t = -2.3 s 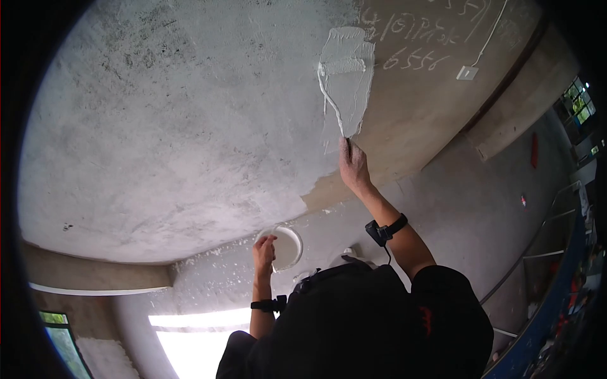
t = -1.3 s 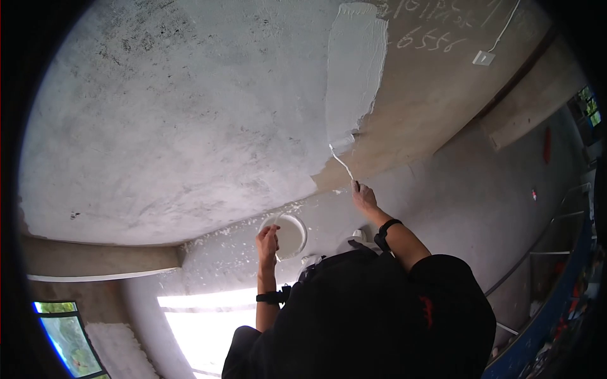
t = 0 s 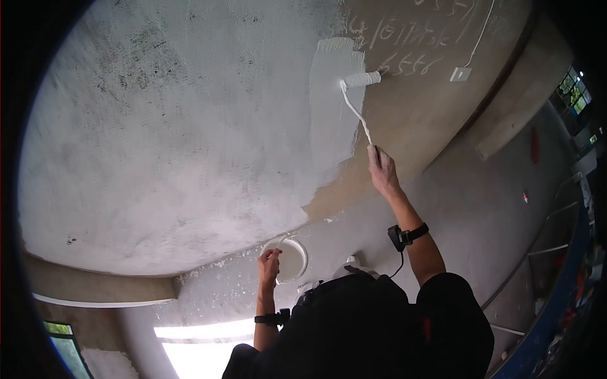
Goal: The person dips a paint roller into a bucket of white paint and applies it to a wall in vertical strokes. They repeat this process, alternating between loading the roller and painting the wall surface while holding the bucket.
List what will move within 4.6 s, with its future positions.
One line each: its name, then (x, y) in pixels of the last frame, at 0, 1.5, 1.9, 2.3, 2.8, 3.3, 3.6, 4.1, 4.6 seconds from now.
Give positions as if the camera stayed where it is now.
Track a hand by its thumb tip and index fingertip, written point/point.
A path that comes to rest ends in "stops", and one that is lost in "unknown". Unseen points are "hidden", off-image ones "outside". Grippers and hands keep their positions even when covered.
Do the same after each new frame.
small paint roller: (357, 113) (339, 141) (331, 110) (325, 50) (326, 4) (333, 106) (334, 138) (329, 85) outside
left hand: (276, 249)/(281, 253) (275, 249)/(278, 253) (273, 248)/(278, 251) (271, 244)/(276, 248) (267, 241)/(272, 244) (272, 244)/(277, 247) (275, 244)/(277, 246) (274, 244)/(276, 248) (270, 245)/(272, 249)
right hand: (371, 149)/(371, 154) (355, 185)/(355, 175) (353, 149)/(348, 159) (348, 94)/(340, 110) (355, 50)/(344, 76) (353, 145)/(347, 165) (350, 173)/(350, 188) (343, 141)/(345, 145) (343, 48)/(346, 56)

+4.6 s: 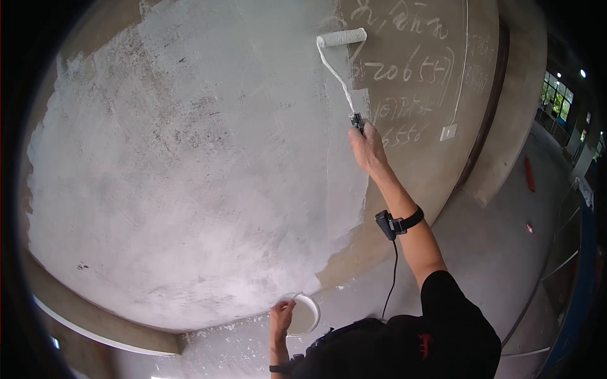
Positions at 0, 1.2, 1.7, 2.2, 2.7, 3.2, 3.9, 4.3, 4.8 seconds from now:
small paint roller: (339, 78) (344, 224) (344, 255) (350, 237) (357, 171) (351, 85) outside (344, 54) (352, 171)
right hand: (353, 130)/(355, 136) (357, 252)/(360, 255) (351, 272)/(357, 279) (361, 256)/(363, 266) (373, 200)/(373, 211) (365, 121)/(364, 144) (351, 7)/(355, 37) (361, 89)/(366, 120) (365, 201)/(368, 220)

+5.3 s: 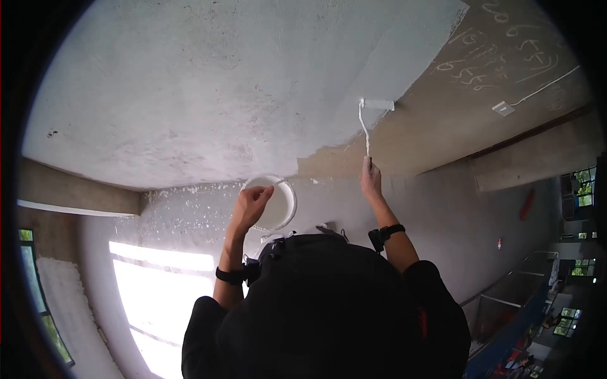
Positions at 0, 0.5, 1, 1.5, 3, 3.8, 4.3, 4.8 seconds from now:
small paint roller: (366, 131) (346, 155) (344, 145) (366, 111) (372, 70) hidden hidden (410, 22)
white paint bucket: (268, 203) (267, 205) (268, 203) (267, 204) (269, 206) (262, 210) stops
left hand: (271, 188)/(268, 193) (268, 190)/(265, 198) (268, 190)/(265, 198) (270, 189)/(268, 195) (267, 190)/(265, 195) (259, 191)/(258, 194) stops
right hand: (368, 157)/(363, 172) (349, 169)/(347, 187) (346, 167)/(343, 181) (362, 144)/(357, 158) (367, 109)/(358, 121) unknown

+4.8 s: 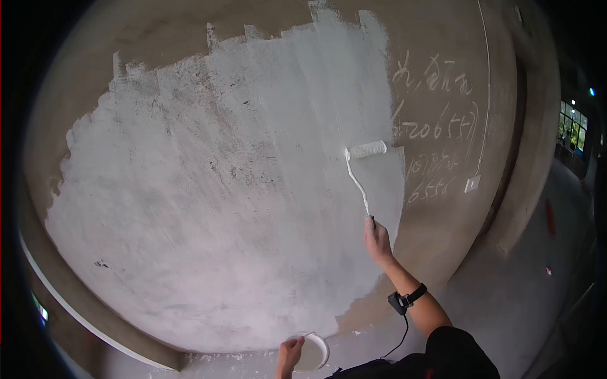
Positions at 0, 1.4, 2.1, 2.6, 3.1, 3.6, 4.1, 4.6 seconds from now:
small paint roller: (361, 189) (391, 76) (397, 165) (395, 208) (408, 92) (405, 188) (393, 275) (390, 257)
white paint bucket: (307, 352) (310, 350) (308, 350) (311, 348) (313, 351) (313, 349) (320, 349) (333, 341)
left hand: (302, 338)/(302, 343) (305, 335)/(305, 340) (301, 335)/(302, 340) (304, 333)/(305, 339) (307, 336)/(307, 342) (306, 337)/(306, 344) (312, 336)/(312, 343) (324, 330)/(324, 337)
right hand: (368, 219)/(369, 234) (403, 105)/(403, 131) (407, 195)/(404, 215) (403, 235)/(400, 254) (418, 119)/(418, 143) (411, 217)/(410, 234) (401, 289)/(400, 299) (401, 277)/(402, 284)

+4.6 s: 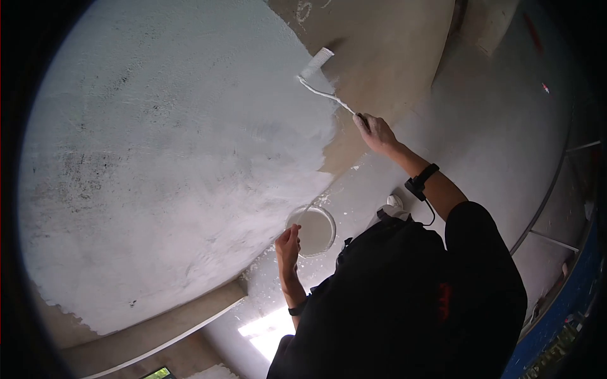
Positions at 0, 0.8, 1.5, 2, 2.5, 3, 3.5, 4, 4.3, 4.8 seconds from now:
small paint roller: (328, 96) (342, 127) (329, 117) (347, 137) (322, 92) (348, 139) (345, 141) (340, 123) (340, 141) (335, 122)
white paint bucket: (311, 230) (315, 227) (315, 228) (310, 232) (308, 234) (295, 235) (297, 237) (292, 241) (290, 241) (295, 248)
left hand: (294, 225)/(300, 228) (299, 223)/(303, 226) (299, 225)/(303, 228) (294, 228)/(300, 231) (294, 230)/(299, 234) (284, 236)/(290, 238) (284, 238)/(291, 241) (282, 239)/(289, 241) (280, 240)/(287, 243) (285, 242)/(294, 244)
right hand: (356, 118)/(362, 125) (362, 147)/(368, 155) (353, 139)/(359, 147) (363, 156)/(369, 158) (342, 120)/(348, 135) (361, 150)/(371, 161) (355, 147)/(366, 159) (353, 122)/(364, 133) (346, 139)/(352, 144) (347, 119)/(359, 129)

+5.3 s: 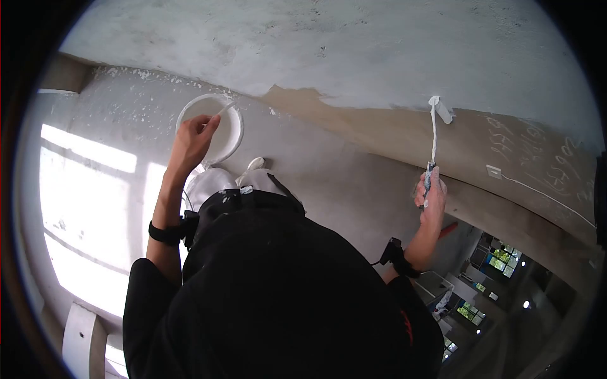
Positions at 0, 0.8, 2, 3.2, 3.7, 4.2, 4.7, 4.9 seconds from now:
small paint roller: (434, 138) (384, 130) (362, 125) (329, 133) (310, 106) (347, 117) (302, 105) (323, 107)
white paint bucket: (211, 129) (215, 140) (227, 139) (268, 158) (253, 161) (227, 150) stops
left hand: (217, 116)/(212, 122) (220, 122)/(215, 129) (231, 124)/(223, 129) (264, 136)/(256, 146) (252, 142)/(244, 150) (229, 132)/(222, 142) (226, 135)/(219, 143) (222, 136)/(216, 142)
right hand: (438, 166)/(422, 177) (379, 154)/(374, 160) (355, 147)/(357, 146) (326, 158)/(318, 164) (295, 129)/(299, 123) (338, 142)/(326, 153) (296, 127)/(299, 122) (306, 142)/(313, 131)

